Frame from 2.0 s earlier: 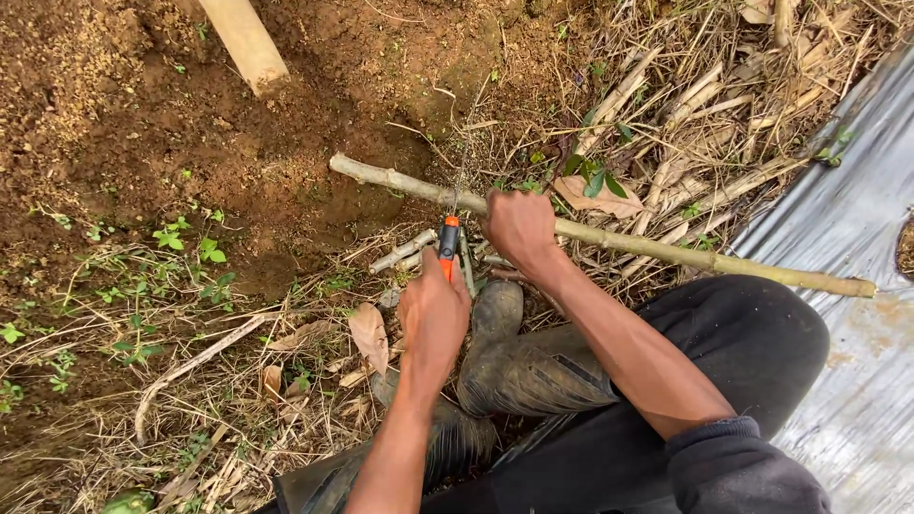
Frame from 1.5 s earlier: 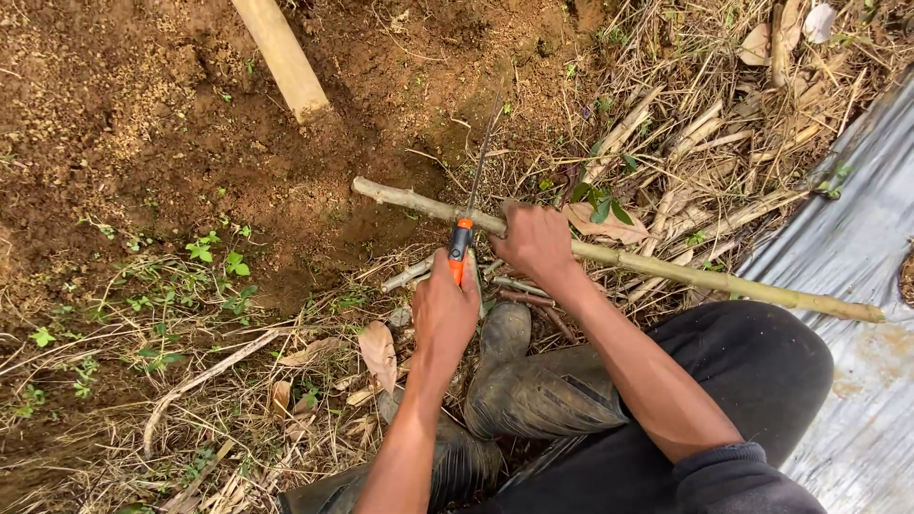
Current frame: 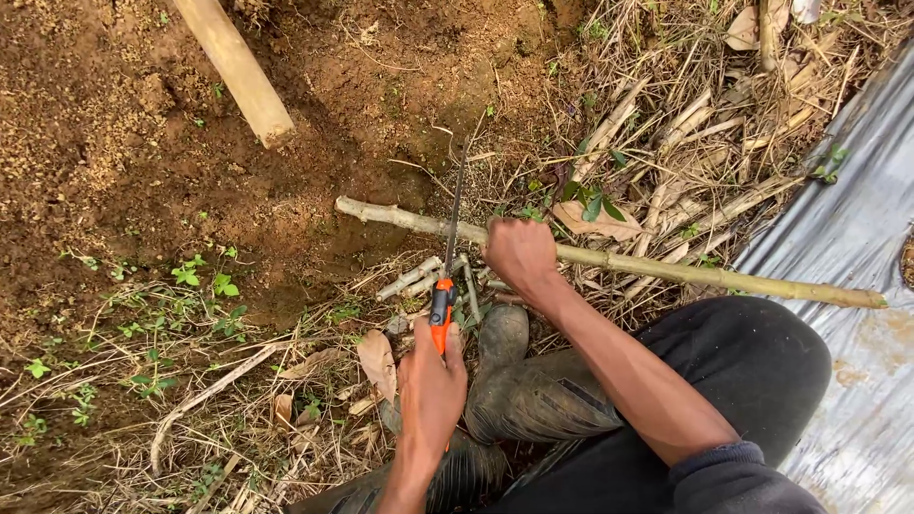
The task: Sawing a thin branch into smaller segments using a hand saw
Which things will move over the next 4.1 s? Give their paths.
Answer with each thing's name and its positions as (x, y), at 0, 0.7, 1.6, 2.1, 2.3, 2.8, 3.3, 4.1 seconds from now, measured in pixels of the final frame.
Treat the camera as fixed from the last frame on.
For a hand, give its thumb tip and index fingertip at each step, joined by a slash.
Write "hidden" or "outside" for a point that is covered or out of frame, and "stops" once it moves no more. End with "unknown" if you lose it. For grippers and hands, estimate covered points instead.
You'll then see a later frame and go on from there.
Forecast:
hand saw with orange and black handle: (446, 283) (446, 248) (447, 246) (446, 273) (445, 297) (442, 269) (446, 243) (446, 300)
long thin greenish branch: (607, 260) (603, 259) (604, 256) (605, 243) (609, 246) (607, 245) (607, 249) (612, 242)
left hand: (452, 341)/(443, 340) (445, 295)/(439, 281) (445, 295)/(429, 276) (450, 334)/(440, 317) (447, 351)/(447, 354) (444, 323)/(438, 308) (445, 293)/(438, 278) (449, 349)/(435, 341)
right hand: (507, 234)/(505, 251) (491, 236)/(505, 239) (488, 240)/(499, 227) (502, 234)/(509, 242) (503, 224)/(508, 241) (501, 230)/(507, 237) (503, 237)/(509, 242) (505, 217)/(503, 224)

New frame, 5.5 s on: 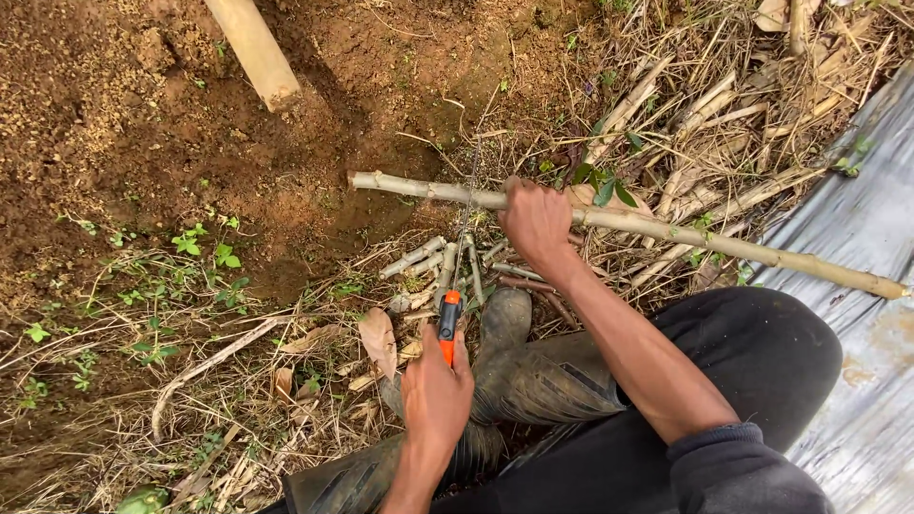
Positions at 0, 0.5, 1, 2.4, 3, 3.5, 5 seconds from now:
hand saw with orange and black handle: (453, 297) (452, 283) (461, 249) (451, 262) (438, 293) stops
long thin greenish branch: (626, 223) (622, 227) (620, 226) (603, 251) (600, 253) (610, 257) (596, 253)
left hand: (456, 345)/(444, 338) (456, 337)/(437, 319) (461, 304)/(451, 291) (449, 308)/(443, 302) (438, 341)/(429, 340) (442, 343)/(434, 342) (439, 351)/(441, 350)
right hand: (523, 200)/(515, 196) (512, 204)/(511, 204) (510, 202)/(513, 203) (508, 212)/(508, 211) (503, 217)/(505, 228) (509, 212)/(504, 216) (499, 238)/(506, 227)

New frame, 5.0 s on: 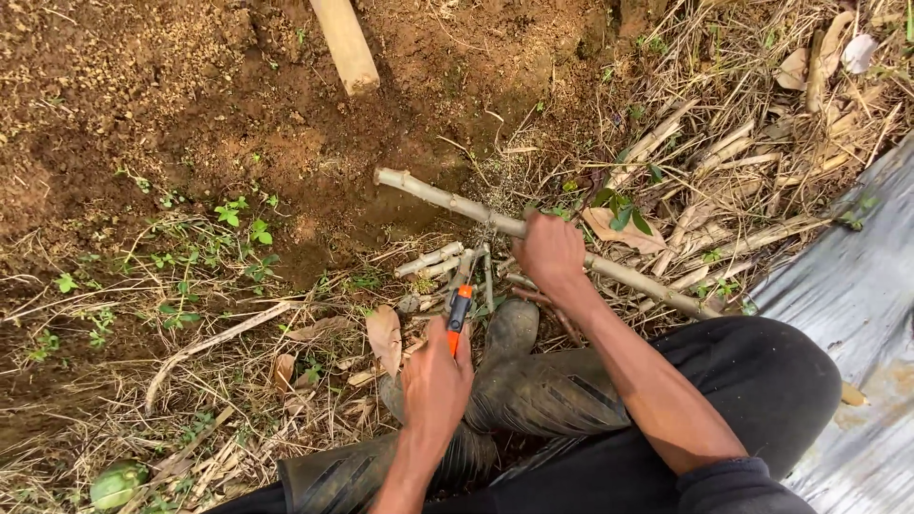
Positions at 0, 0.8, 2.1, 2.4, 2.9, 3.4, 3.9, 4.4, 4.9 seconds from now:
hand saw with orange and black handle: (466, 291) (456, 264) (442, 209) (423, 222) (384, 264) (417, 272) (458, 272) (456, 280) (455, 280)
long thin greenish branch: (614, 270) (606, 284) (662, 325) (664, 329) (631, 310) (618, 302) (625, 301) (633, 270) (606, 285)
left hand: (457, 344)/(458, 344) (445, 319)/(437, 301) (401, 259)/(402, 242) (399, 267)/(395, 258) (381, 311)/(374, 297) (412, 318)/(406, 307) (445, 318)/(439, 310) (453, 319)/(443, 316) (456, 322)/(447, 326)
right hand: (521, 245)/(529, 236) (502, 257)/(511, 249) (505, 222)/(525, 237) (530, 260)/(542, 250) (472, 217)/(475, 195) (492, 246)/(510, 221) (494, 214)/(509, 217) (498, 206)/(505, 208) (485, 208)/(492, 179)

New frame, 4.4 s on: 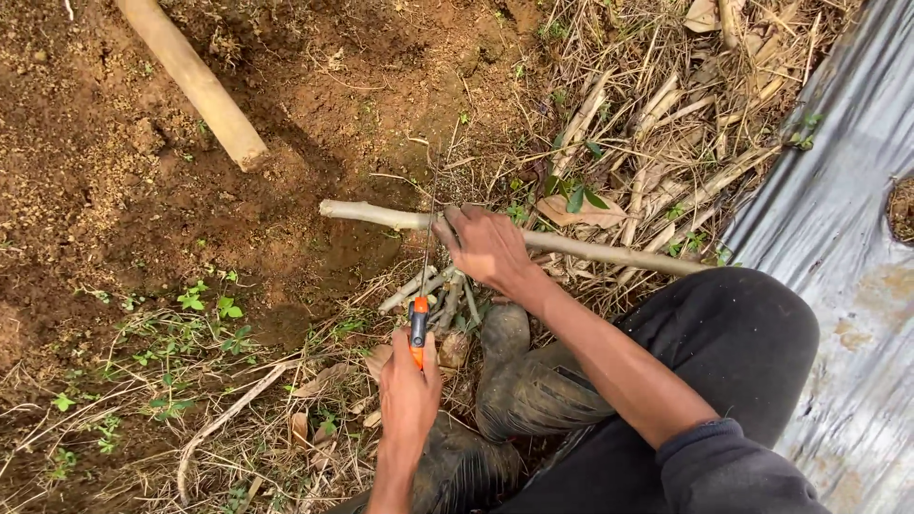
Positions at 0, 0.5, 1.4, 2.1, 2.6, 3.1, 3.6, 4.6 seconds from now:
hand saw with orange and black handle: (421, 304) (420, 304) (411, 306) (406, 313) (415, 291) (407, 312) (420, 252) (409, 309)
long thin greenish branch: (586, 250) (566, 271) (568, 286) (565, 285) (560, 283) (559, 282) (562, 284) (557, 275)
left hand: (425, 343)/(419, 342) (430, 345)/(424, 350) (401, 356)/(401, 349) (393, 366)/(392, 368) (410, 342)/(398, 339) (403, 356)/(401, 366) (415, 302)/(412, 302) (402, 354)/(379, 330)
right hand: (440, 224)/(452, 223) (430, 229)/(431, 200) (440, 241)/(456, 252) (443, 240)/(459, 241) (475, 244)/(472, 257) (461, 258)/(473, 257) (462, 254)/(471, 257) (475, 233)/(472, 247)

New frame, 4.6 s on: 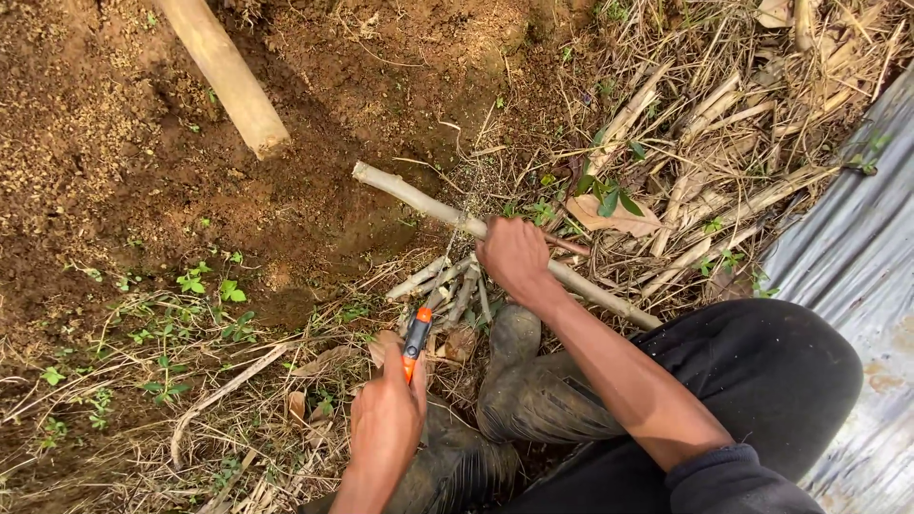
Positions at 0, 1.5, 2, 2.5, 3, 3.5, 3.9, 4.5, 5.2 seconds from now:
hand saw with orange and black handle: (424, 314) (447, 251) (424, 289) (433, 282) (427, 285) (413, 330) (438, 250) (423, 304) (426, 300)
left hand: (415, 362)/(391, 333) (436, 298)/(432, 291) (410, 345)/(405, 351) (422, 332)/(412, 337) (416, 345)/(414, 335) (406, 377)/(395, 368) (427, 298)/(417, 291) (411, 355)/(400, 348) (420, 344)/(409, 343)
right hand: (498, 233)/(494, 248) (482, 235)/(490, 243) (478, 240)/(480, 254) (485, 237)/(488, 249) (490, 248)/(488, 259) (476, 244)/(485, 254) (471, 251)/(485, 256) (469, 239)/(485, 255) (478, 246)/(486, 259)

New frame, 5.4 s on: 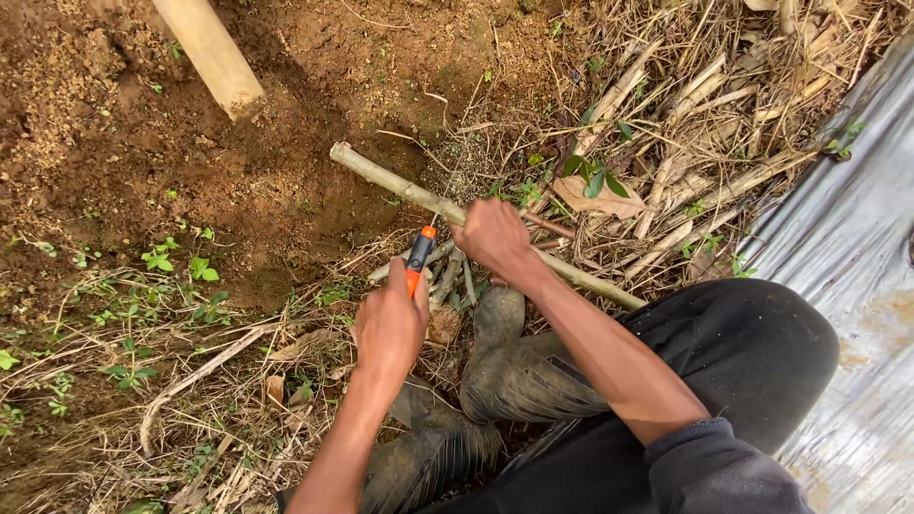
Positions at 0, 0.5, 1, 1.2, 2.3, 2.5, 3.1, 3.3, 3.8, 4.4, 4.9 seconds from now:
hand saw with orange and black handle: (428, 233) (414, 278) (433, 225) (429, 226) (413, 275) (434, 229) (396, 314) (429, 235) (432, 229) (418, 243) (424, 243)
left hand: (419, 279)/(411, 275) (404, 326)/(400, 328) (419, 273)/(415, 271) (421, 277)/(412, 271) (402, 322)/(390, 325) (422, 278)/(414, 276) (389, 360)/(382, 366) (419, 284)/(416, 286) (416, 274)/(416, 280) (408, 296)/(403, 292) (415, 290)/(399, 275)
right hand: (461, 231)/(476, 242) (461, 227)/(477, 240) (473, 229)/(476, 222) (451, 231)/(477, 235) (461, 225)/(476, 236) (461, 228)/(477, 235) (453, 228)/(477, 236) (452, 230)/(472, 234) (447, 233)/(473, 240) (455, 235)/(475, 235) (463, 224)/(477, 231)

